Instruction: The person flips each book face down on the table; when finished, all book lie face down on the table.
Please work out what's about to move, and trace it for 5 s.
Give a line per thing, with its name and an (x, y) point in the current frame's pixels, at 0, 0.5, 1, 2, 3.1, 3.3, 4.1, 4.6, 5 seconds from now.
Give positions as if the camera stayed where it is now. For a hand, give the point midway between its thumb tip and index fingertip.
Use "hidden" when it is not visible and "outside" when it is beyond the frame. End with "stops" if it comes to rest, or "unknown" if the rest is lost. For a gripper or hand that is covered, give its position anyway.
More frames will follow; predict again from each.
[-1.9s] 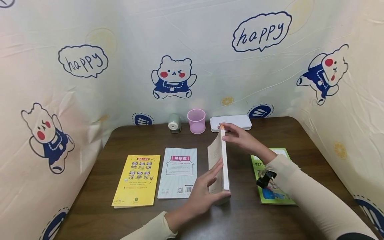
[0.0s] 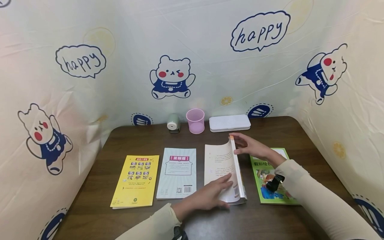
right hand: (226, 143) (230, 145) (234, 147) (235, 151) (237, 151) (239, 152) (259, 151) (267, 151) (267, 151)

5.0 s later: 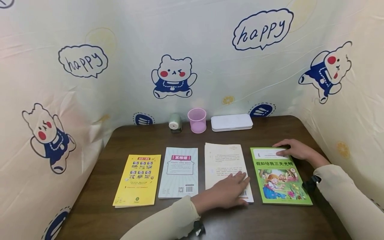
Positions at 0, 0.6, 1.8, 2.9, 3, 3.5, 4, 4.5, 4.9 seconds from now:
green illustrated book: (279, 175) (279, 175) (279, 174) (274, 169) (272, 169) (269, 165) stops
left hand: (244, 192) (265, 191) (266, 188) (269, 173) (269, 173) (275, 176) stops
right hand: (269, 151) (269, 151) (269, 151) (260, 147) (259, 146) (257, 135) (253, 132) (251, 131) (255, 130)

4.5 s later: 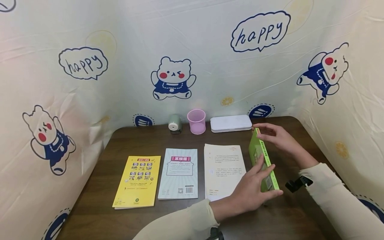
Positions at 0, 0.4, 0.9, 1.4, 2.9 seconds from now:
green illustrated book: (263, 163) (266, 164) (271, 168) (275, 171) (276, 174)
left hand: (274, 177) (273, 175) (268, 193) (267, 203) (264, 203)
right hand: (250, 131) (254, 131) (261, 132) (263, 136) (277, 150)

